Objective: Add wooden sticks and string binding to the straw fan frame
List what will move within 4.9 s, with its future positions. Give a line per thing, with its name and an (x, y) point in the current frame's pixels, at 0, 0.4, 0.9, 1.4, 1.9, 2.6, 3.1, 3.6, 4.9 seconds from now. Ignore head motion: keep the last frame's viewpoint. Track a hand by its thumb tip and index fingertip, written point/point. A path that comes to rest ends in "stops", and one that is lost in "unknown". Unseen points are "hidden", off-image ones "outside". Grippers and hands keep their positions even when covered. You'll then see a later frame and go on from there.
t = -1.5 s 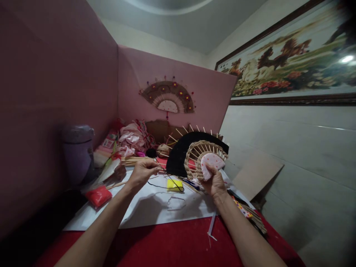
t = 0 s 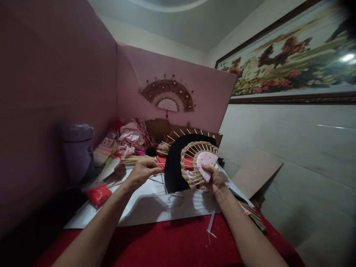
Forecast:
straw fan frame with black woven band: (190, 159) (191, 160) (190, 162) (189, 164) (186, 168) (187, 171) (188, 163) (186, 164) (199, 150)
black yarn strand: (159, 179) (159, 182) (160, 179) (161, 178) (160, 178) (156, 180) (155, 164) (156, 164) (157, 177)
left hand: (164, 169)/(161, 171) (168, 170)/(168, 169) (165, 170)/(165, 172) (161, 165)/(160, 170) (158, 170)/(160, 174) (161, 168)/(160, 173) (173, 175)/(164, 182) (175, 179)/(173, 183) (162, 161)/(157, 176)

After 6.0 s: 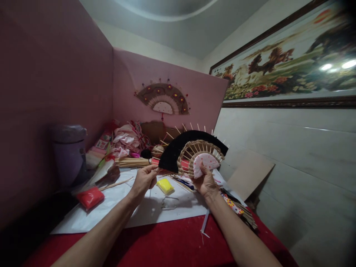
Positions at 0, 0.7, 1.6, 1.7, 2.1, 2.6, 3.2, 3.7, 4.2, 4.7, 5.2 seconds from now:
straw fan frame with black woven band: (193, 153) (184, 159) (178, 167) (178, 167) (178, 171) (189, 184) (203, 187) (200, 188) (200, 195) (201, 194) (201, 199)
black yarn strand: (151, 178) (146, 178) (147, 181) (147, 181) (145, 178) (158, 174) (172, 171) (168, 173) (168, 172) (168, 176) (168, 175)
left hand: (162, 168)/(162, 171) (141, 157)/(137, 162) (159, 166)/(160, 166) (158, 165)/(159, 164) (153, 165)/(155, 164) (160, 164)/(156, 167) (171, 162)/(165, 167) (170, 165)/(167, 168) (166, 161)/(165, 162) (172, 168)/(169, 170) (168, 164)/(169, 166)
right hand: (199, 164)/(200, 162) (194, 166)/(191, 165) (192, 170)/(188, 168) (192, 170)/(189, 168) (193, 169)/(187, 166) (205, 177)/(199, 174) (222, 183)/(212, 176) (220, 189)/(208, 182) (224, 197)/(208, 191) (228, 203)/(209, 190) (234, 213)/(212, 197)

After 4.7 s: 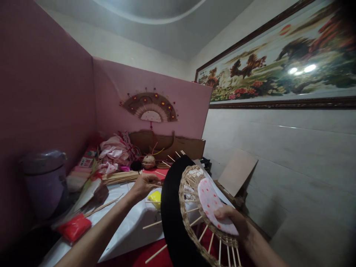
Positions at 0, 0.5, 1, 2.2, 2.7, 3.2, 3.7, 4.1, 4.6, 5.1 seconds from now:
straw fan frame with black woven band: (192, 210) (192, 214) (192, 216) (198, 223) (192, 222) (195, 223) (191, 224) (193, 224) (193, 223) (190, 226)
black yarn strand: (159, 193) (160, 192) (162, 190) (161, 186) (169, 173) (167, 174) (167, 172) (167, 173) (169, 171) (171, 170)
left hand: (163, 184)/(160, 186) (159, 179)/(160, 181) (161, 179)/(162, 181) (167, 171)/(164, 171) (171, 170)/(172, 168) (170, 169)/(169, 168) (173, 165)/(172, 163) (171, 161)/(170, 159) (172, 158)/(169, 157) (171, 164)/(176, 168)
right hand: (217, 216)/(199, 204) (223, 226)/(203, 210) (222, 229)/(208, 217) (236, 252)/(214, 234) (229, 251)/(211, 235) (235, 256)/(206, 228) (236, 266)/(214, 246) (234, 260)/(214, 243) (232, 255)/(205, 231) (231, 259)/(213, 242)

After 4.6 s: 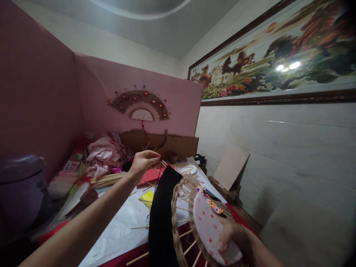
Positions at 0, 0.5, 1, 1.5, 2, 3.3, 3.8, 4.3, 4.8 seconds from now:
straw fan frame with black woven band: (185, 221) (182, 224) (182, 224) (183, 223) (183, 225) stops
black yarn strand: (160, 171) (162, 169) (161, 170) (161, 170) (160, 172) (157, 176) (157, 176) (154, 180) (153, 180)
left hand: (162, 158)/(160, 157) (162, 164)/(167, 167) (163, 165)/(165, 165) (164, 166)/(167, 167) (155, 168)/(164, 172) (156, 172)/(163, 173) (156, 175)/(160, 172) (160, 188)/(162, 187) (153, 187)/(158, 181)
right hand: (223, 250)/(197, 228) (221, 253)/(205, 239) (224, 257)/(205, 240) (225, 257)/(204, 237) (227, 263)/(208, 242) (224, 261)/(204, 241) outside/(204, 247) outside/(201, 244) (226, 265)/(199, 234)

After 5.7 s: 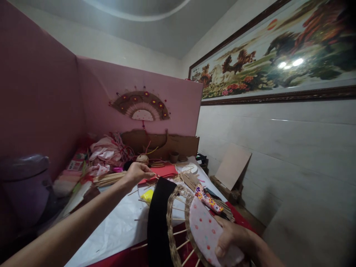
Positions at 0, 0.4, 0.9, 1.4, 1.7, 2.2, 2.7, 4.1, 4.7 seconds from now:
black yarn strand: (150, 179) (157, 176) (158, 176) (155, 175) (156, 176) (155, 175) (154, 176) (151, 185) (134, 188)
left hand: (157, 175)/(153, 175) (156, 176)/(159, 178) (157, 178)/(160, 180) (153, 175)/(155, 175) (153, 178)/(158, 176) (152, 177)/(154, 177) (153, 174)/(154, 181) (148, 189)/(152, 196) (138, 189)/(151, 205)
right hand: (220, 255)/(205, 238) (220, 254)/(202, 233) (219, 258)/(202, 239) (217, 259)/(201, 235) (217, 260)/(204, 238) (216, 256)/(203, 236) (219, 259)/(203, 238) (217, 246)/(199, 227) (217, 245)/(199, 225)

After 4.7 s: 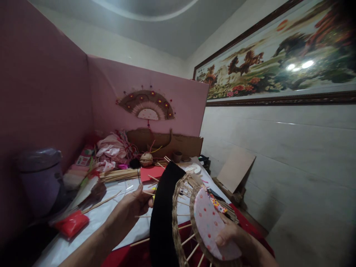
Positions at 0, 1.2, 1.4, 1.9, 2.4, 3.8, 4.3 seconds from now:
straw fan frame with black woven band: (186, 217) (192, 215) (194, 215) (194, 215) (196, 214) (201, 213) (196, 210)
black yarn strand: (141, 184) (155, 196) (157, 193) (157, 198) (160, 204) (163, 208) (159, 212)
left hand: (145, 186)/(157, 201) (149, 207)/(153, 204) (149, 208)/(156, 203) (142, 197)/(159, 203) (152, 216)/(154, 223) (154, 236)/(161, 222) (148, 237)/(158, 227)
right hand: (221, 245)/(202, 224) (223, 235)/(208, 218) (225, 232)/(209, 217) (224, 231)/(207, 216) (221, 224)/(209, 212) (221, 215)/(215, 207) (217, 213)/(212, 205)

